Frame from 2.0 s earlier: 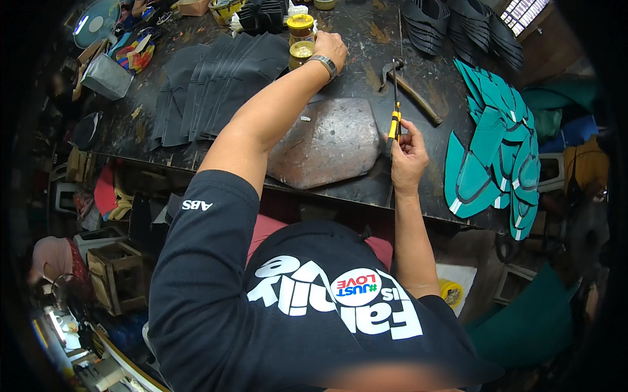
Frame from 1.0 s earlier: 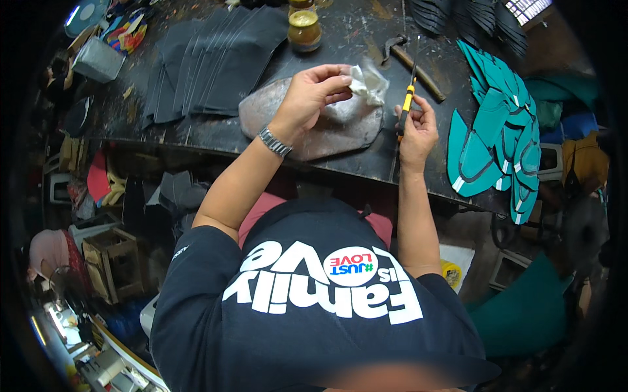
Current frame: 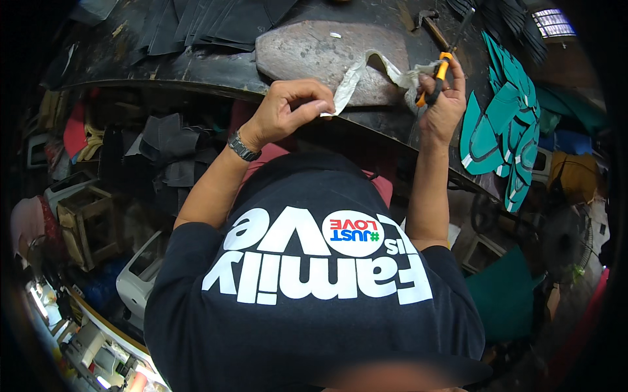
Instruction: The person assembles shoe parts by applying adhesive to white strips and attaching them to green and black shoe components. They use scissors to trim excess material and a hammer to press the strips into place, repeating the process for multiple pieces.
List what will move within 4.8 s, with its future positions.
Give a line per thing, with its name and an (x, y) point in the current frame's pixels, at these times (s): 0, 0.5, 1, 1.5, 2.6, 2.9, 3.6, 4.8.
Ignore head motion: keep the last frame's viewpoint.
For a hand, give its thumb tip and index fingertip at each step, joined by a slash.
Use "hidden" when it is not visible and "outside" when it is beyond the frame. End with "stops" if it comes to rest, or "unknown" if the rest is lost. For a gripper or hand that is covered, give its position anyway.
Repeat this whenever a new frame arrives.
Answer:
yellow and black scissors: (444, 62) (478, 67) (471, 55) (437, 74) (436, 94) stops
white fabric strip: (376, 59) (385, 60) (367, 65) (363, 61) (320, 87) (326, 88) (350, 73) (365, 46)
left hand: (325, 106)/(330, 105) (311, 101)/(313, 76) (306, 78)/(306, 75) (299, 98)/(311, 80) (290, 72)/(296, 66) (292, 70)/(301, 68) (296, 65)/(296, 65) (318, 44)/(320, 35)
right hand: (420, 76)/(444, 57) (457, 70)/(480, 64) (456, 65)/(473, 56) (436, 99)/(444, 81) (344, 94)/(339, 94) (357, 95)/(357, 100) (407, 66)/(409, 60) (361, 14)/(362, 7)

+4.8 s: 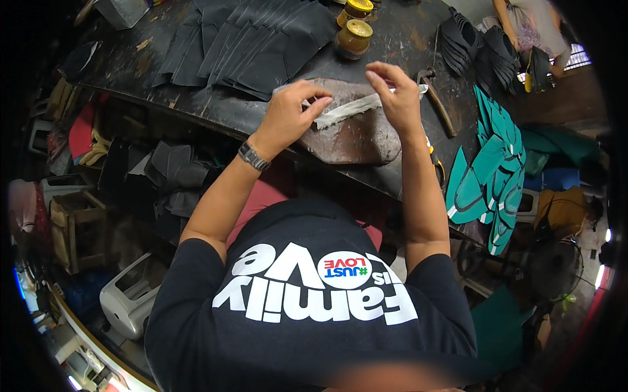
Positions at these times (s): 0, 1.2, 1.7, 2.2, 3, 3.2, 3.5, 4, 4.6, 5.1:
yellow glue jar: hidden (412, 284) (411, 284) (420, 218) (418, 152) (415, 149) (414, 153) (413, 156) (392, 152) (415, 150)
yellow jar lid: hidden (425, 288) (424, 286) (450, 223) (432, 152) (430, 150) (431, 156) (435, 161) (433, 161) (479, 140)
left hand: (328, 102)/(329, 93) (326, 110)/(333, 97) (327, 104)/(332, 91) (340, 113)/(345, 99) (419, 182)/(425, 136) (418, 182)/(421, 138) (413, 178)/(420, 139) (412, 179)/(422, 142) (398, 179)/(407, 124) (407, 184)/(416, 122)
right hand: (368, 76)/(368, 68) (404, 288)/(431, 280) (411, 284)/(434, 278) (426, 239)/(448, 194) (406, 156)/(427, 128) (406, 157)/(421, 129) (405, 161)/(423, 135) (402, 167)/(429, 130) (396, 175)/(428, 126) (475, 136)/(484, 127)

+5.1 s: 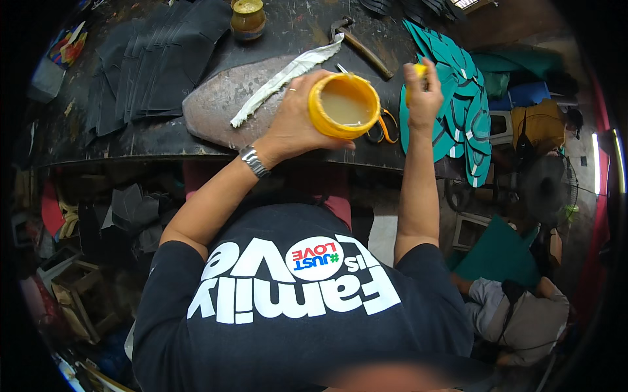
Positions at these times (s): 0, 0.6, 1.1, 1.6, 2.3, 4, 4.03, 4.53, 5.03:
white fabric strip: (282, 78) (282, 78) (282, 78) (286, 87) (286, 89) (292, 87) (291, 88) (291, 94) (287, 87)
yellow glue jar: (343, 106) (365, 101) stops
yellow jar lid: (417, 73) (395, 104) stops
left hand: (347, 144)/(335, 76) (352, 133)/(343, 73) (249, 140)/(248, 117) (251, 141)/(252, 118) (243, 117)/(239, 108) (272, 93)/(271, 75) stops
right hand: (411, 70)/(422, 58) (372, 98)/(377, 91) (385, 115)/(393, 103) (266, 128)/(267, 103) (271, 133)/(267, 110) (255, 155)/(248, 132) (258, 152)/(252, 128) (274, 140)/(269, 116) (371, 81)/(378, 76)

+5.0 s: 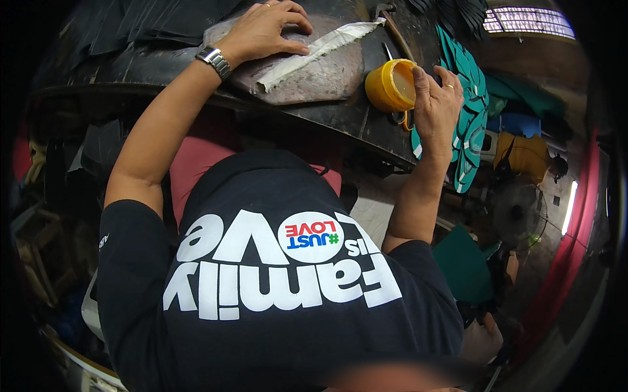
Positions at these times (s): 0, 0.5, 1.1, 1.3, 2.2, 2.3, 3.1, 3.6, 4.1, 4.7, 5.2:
yellow jar lid: (426, 100) (426, 100) (426, 100) (426, 100) (426, 100) (426, 100) (426, 100) (426, 100) (425, 95) (439, 86) (402, 78)
left hand: (303, 52)/(303, 32) (305, 51)/(306, 32) (305, 49)/(306, 31) (305, 49)/(306, 30) (305, 47)/(306, 31) (306, 45)/(307, 30) (303, 47)/(306, 30) (302, 50)/(305, 27) (303, 41)/(299, 30) (333, 61)/(340, 41) (372, 99)/(376, 61)
right hand: (411, 71)/(413, 68) (414, 90)/(423, 90) (293, 101)/(279, 85) (286, 110)/(266, 97) (277, 93)/(281, 67) (263, 109)/(266, 77) (268, 111)/(270, 84) (285, 122)/(286, 100) (426, 86)/(454, 76) (429, 82)/(454, 75) (383, 90)/(405, 47)

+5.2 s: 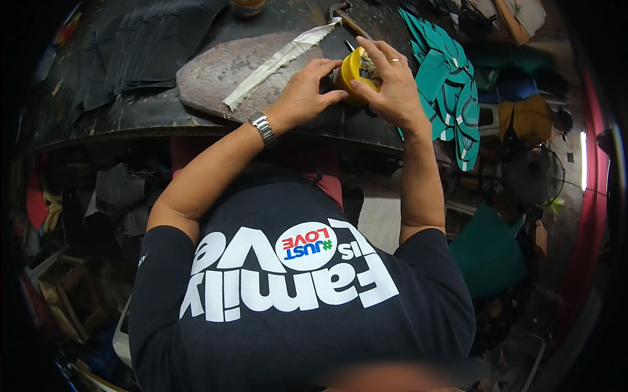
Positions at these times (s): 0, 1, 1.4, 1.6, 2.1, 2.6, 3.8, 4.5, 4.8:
yellow glue jar: (351, 77) (346, 103) (344, 105) (346, 104) (338, 101) (346, 109) hidden hidden hidden
yellow jar lid: (367, 69) (356, 97) (353, 101) (355, 102) (357, 98) (367, 105) hidden hidden hidden
left hand: (344, 96)/(339, 60) (366, 88)/(361, 61) (356, 88)/(356, 54) (355, 91)/(358, 57) (330, 104)/(337, 73) (235, 96)/(235, 78) (236, 97)/(236, 90) (244, 78)/(240, 73) (254, 73)/(252, 68)
right hand: (352, 85)/(359, 38) (336, 119)/(363, 65) (341, 124)/(359, 68) (336, 125)/(359, 69) (329, 118)/(357, 65) (339, 125)/(366, 71) (339, 128)/(341, 115) (278, 81)/(270, 67) (279, 85)/(276, 60)

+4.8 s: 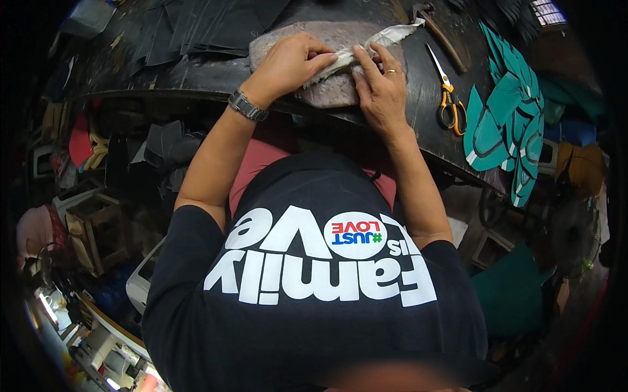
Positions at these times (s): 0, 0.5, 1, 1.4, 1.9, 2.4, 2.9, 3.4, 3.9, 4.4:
yellow and black scissors: (447, 87) (447, 87) (447, 88) (447, 101) (402, 137) (400, 133) (398, 135) (397, 137) (393, 140) (396, 130)
white fabric strip: (358, 52) (357, 52) (377, 56) (399, 54) (408, 51) (401, 52) (396, 54) (394, 57) (391, 59) (394, 62)
left hand: (331, 58)/(329, 53) (329, 67)/(339, 53) (350, 81)/(369, 70) (383, 94)/(404, 67) (409, 81)/(418, 45) (399, 83)/(409, 43) (396, 88)/(403, 48) (392, 90)/(401, 50) (393, 90)/(400, 49) (394, 101)/(404, 54)
right hand: (355, 75)/(355, 49) (394, 70)/(408, 45) (450, 115)/(457, 96) (449, 123)/(452, 99) (407, 171)/(395, 135) (390, 164)/(394, 130) (388, 166)/(394, 133) (387, 167)/(392, 136) (381, 168)/(391, 140) (389, 156)/(392, 130)

